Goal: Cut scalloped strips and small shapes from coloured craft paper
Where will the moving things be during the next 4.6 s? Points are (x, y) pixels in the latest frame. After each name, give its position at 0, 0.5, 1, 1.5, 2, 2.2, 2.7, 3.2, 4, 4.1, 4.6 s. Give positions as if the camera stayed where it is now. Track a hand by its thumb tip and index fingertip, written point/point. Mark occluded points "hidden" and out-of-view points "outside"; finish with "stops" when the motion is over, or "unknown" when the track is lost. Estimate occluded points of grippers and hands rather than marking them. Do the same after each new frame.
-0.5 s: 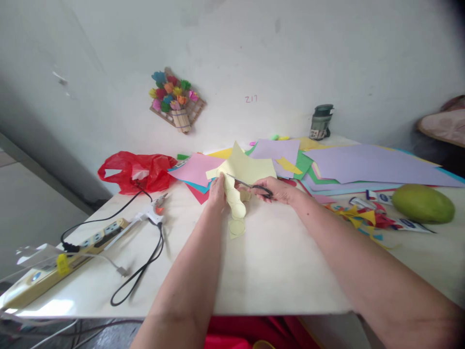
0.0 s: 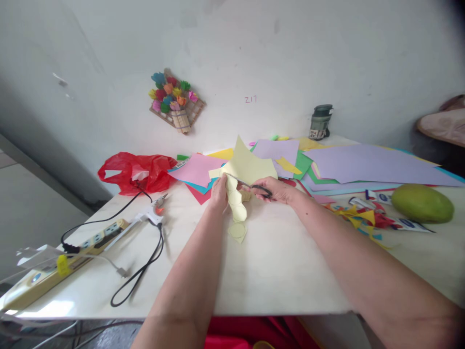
large pale yellow paper sheet: (246, 163) (249, 167) (253, 169) (253, 169) (254, 169) (255, 168) (254, 168) (255, 169) (257, 168) (257, 168) (252, 168)
pale yellow scalloped paper strip: (235, 200) (239, 196) (246, 194) (251, 193) (249, 191) (249, 191) (248, 191) (248, 191) (251, 197) (251, 197) (247, 200)
left hand: (226, 172)/(229, 176) (227, 173)/(227, 180) (235, 175)/(237, 179) (222, 170)/(227, 174) (234, 177)/(235, 178) (235, 177)/(235, 178) (232, 175)/(233, 178) stops

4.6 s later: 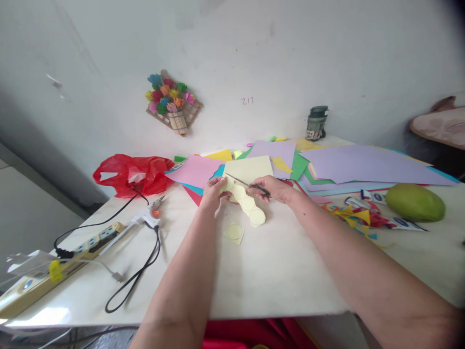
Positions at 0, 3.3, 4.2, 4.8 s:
black-handled scissors: (252, 186) (264, 174) (258, 174) (265, 173)
large pale yellow paper sheet: (249, 169) (184, 175) stops
pale yellow scalloped paper strip: (245, 201) (249, 182) (237, 180) (237, 182)
left hand: (228, 177)/(225, 182) (203, 175)/(204, 176) (236, 173)/(233, 176) (240, 184)/(236, 191)
right hand: (248, 192)/(251, 195) (260, 183)/(260, 176) (247, 176)/(251, 172) (253, 174)/(257, 176)

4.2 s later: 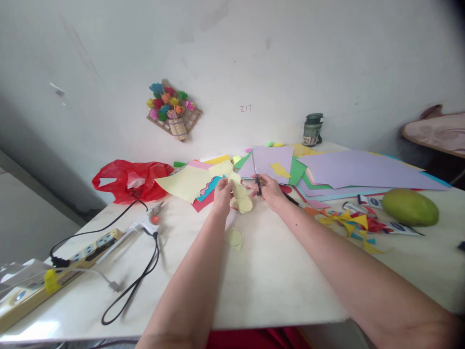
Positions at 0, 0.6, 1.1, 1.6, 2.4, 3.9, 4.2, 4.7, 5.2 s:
black-handled scissors: (257, 179) (264, 179) (266, 178) (264, 179) (259, 182) (253, 194) (253, 194) (253, 195) (258, 195)
pale yellow scalloped paper strip: (236, 186) (237, 187) (235, 191) (234, 186) (229, 185) (220, 187) (220, 186) (222, 186) (226, 186)
left hand: (236, 179)/(233, 182) (239, 189)/(236, 196) (224, 182)/(232, 183) (206, 175)/(233, 172) (243, 185)/(243, 183) (233, 186)/(233, 182) (233, 187)/(232, 182) (233, 185)/(230, 183) (237, 188)/(236, 186)

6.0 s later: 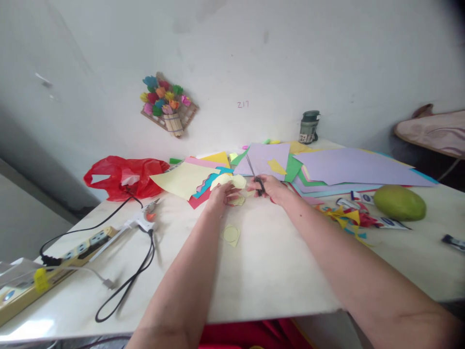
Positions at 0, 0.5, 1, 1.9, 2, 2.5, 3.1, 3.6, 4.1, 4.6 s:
black-handled scissors: (258, 182) (255, 180) (253, 184) (244, 193) (243, 193) (242, 193) (242, 195) (242, 195) (254, 179) (251, 182)
pale yellow scalloped paper strip: (229, 180) (231, 180) (216, 176) (214, 181) (214, 181) (218, 182) (217, 183) (213, 183) (230, 181) (223, 177)
left hand: (233, 180)/(235, 180) (231, 180)/(229, 185) (223, 178)/(221, 181) (219, 180)/(217, 180) (220, 181)/(218, 180) (224, 183)/(222, 182) (223, 185)/(221, 184) (216, 185)/(215, 185) (238, 183)/(237, 185) (222, 179)/(221, 178)
right hand: (245, 182)/(252, 182) (245, 188)/(251, 179) (243, 181)/(248, 187) (239, 188)/(241, 197) (237, 188)/(241, 197) (232, 187)/(237, 196) (229, 189)/(238, 198) (232, 192)/(237, 197) (242, 180)/(250, 177) (243, 178)/(246, 184)

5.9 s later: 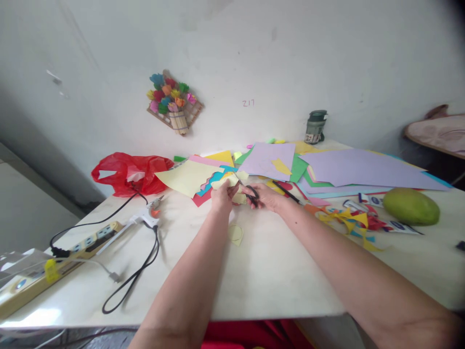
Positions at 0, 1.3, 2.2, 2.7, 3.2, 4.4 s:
left hand: (229, 180)/(229, 179) (215, 180)/(217, 181) (226, 180)/(226, 179) (226, 180)/(226, 179) (228, 182)/(229, 182) (234, 176)/(233, 182)

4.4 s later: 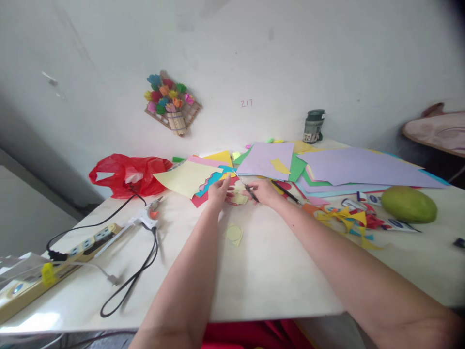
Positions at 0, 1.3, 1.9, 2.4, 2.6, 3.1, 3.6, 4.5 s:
black-handled scissors: (249, 190) (206, 187) (206, 187) (222, 189) (227, 191) (232, 192) (234, 190) (237, 192)
small round pale yellow paper cutout: (234, 235) (228, 212) (239, 198) (239, 198) (239, 198) (239, 198) hidden hidden
left hand: (232, 176)/(232, 182) (197, 186)/(200, 183) (196, 185)/(199, 182) (215, 180)/(219, 181) (219, 179)/(224, 180) (225, 176)/(230, 181) (227, 175)/(234, 180) (227, 176)/(235, 179)
right hand: (239, 193)/(244, 193) (231, 216)/(229, 213) (238, 189)/(235, 186) (260, 185)/(252, 186) (272, 176)/(263, 178) (261, 199)/(263, 205) (286, 173)/(282, 172) (285, 179)/(281, 181)

